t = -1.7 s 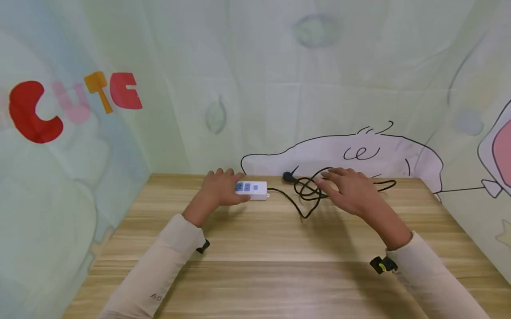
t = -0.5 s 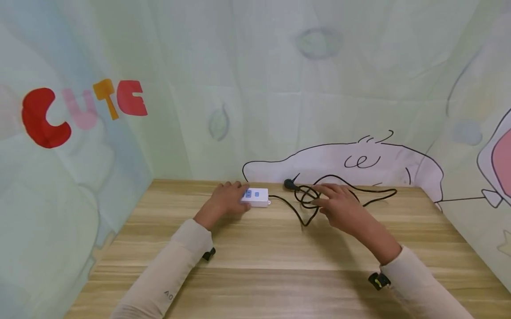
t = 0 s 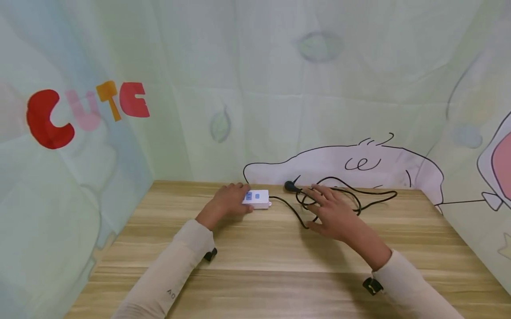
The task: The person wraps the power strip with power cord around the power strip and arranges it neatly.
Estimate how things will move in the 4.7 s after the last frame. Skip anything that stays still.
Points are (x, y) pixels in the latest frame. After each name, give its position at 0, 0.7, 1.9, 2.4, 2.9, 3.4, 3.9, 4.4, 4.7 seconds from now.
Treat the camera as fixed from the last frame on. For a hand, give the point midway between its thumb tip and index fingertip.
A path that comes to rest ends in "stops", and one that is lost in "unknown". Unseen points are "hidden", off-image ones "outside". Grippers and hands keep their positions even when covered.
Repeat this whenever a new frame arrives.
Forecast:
white power strip with black cord: (248, 198) (254, 188) (271, 186) (274, 183) (269, 186) (267, 191) (267, 199) (269, 204) (270, 209)
left hand: (242, 197) (245, 190) (264, 189) (268, 185) (261, 187) (255, 191) (256, 200) (259, 205) (261, 211)
right hand: (298, 215) (285, 206) (282, 190) (276, 191) (267, 207) (270, 216) (272, 217) (272, 206) (271, 206)

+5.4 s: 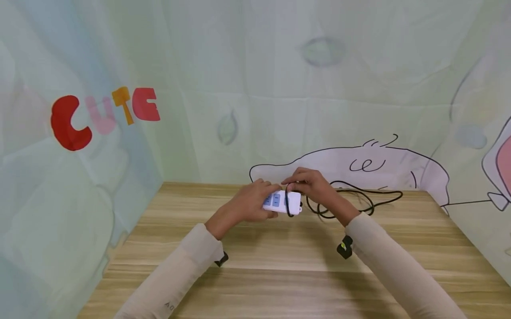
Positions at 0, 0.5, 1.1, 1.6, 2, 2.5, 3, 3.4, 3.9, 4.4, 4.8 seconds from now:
white power strip with black cord: (277, 201) (284, 192) (289, 184) (288, 176) (281, 170) (274, 173) (270, 177) (270, 190) (278, 204) (284, 202) (285, 202)
left hand: (270, 201) (276, 193) (282, 186) (281, 178) (271, 173) (263, 174) (258, 180) (258, 192) (268, 204) (276, 202) (279, 206)
right hand: (276, 186) (283, 174) (287, 173) (284, 182) (277, 189) (273, 194) (274, 197) (275, 203) (274, 198) (275, 186) (282, 181)

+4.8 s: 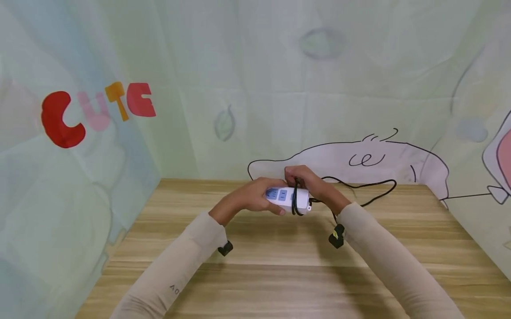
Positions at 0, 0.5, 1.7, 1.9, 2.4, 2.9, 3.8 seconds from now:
white power strip with black cord: (284, 198) (286, 195) (279, 167) (276, 164) (274, 162) (267, 168) (273, 193)
left hand: (278, 202) (281, 199) (273, 171) (270, 167) (267, 166) (257, 171) (263, 193)
right hand: (281, 177) (282, 173) (273, 184) (273, 183) (276, 187) (276, 194) (279, 197)

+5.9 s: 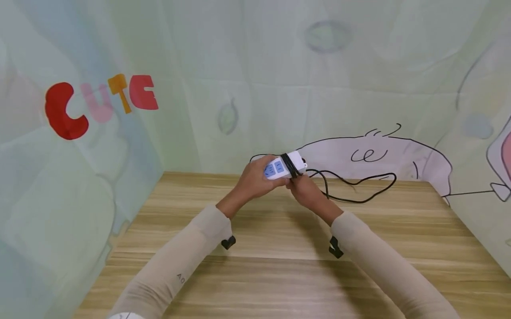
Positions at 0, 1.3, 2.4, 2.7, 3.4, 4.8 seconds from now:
white power strip with black cord: (281, 167) (275, 172) (273, 180) (275, 183) (286, 196) (291, 174)
left hand: (275, 172) (264, 175) (261, 180) (265, 184) (276, 193) (281, 177)
right hand: (277, 179) (281, 195) (286, 194) (282, 185) (281, 181) unknown

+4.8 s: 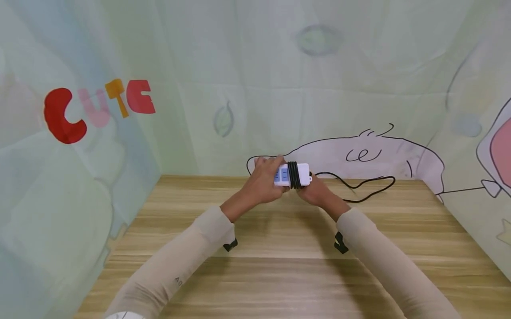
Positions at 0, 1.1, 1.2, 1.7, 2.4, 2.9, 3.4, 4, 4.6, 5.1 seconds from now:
white power strip with black cord: (287, 175) (275, 173) (276, 175) (276, 179) (277, 182) (279, 188) (279, 186) (278, 186) (278, 177) (278, 167)
left hand: (277, 178) (261, 177) (261, 177) (262, 180) (262, 184) (264, 189) (265, 188) (263, 187) (265, 181) (266, 173)

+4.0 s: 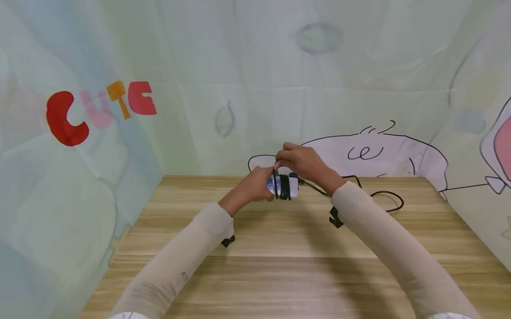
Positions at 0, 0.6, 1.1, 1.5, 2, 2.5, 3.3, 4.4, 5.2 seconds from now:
white power strip with black cord: (279, 185) (279, 176) (279, 165) (275, 162) (271, 165) (267, 162) (274, 183) (287, 180) (284, 177)
left hand: (264, 186) (266, 180) (267, 172) (262, 170) (259, 170) (253, 168) (258, 186) (274, 181) (273, 182)

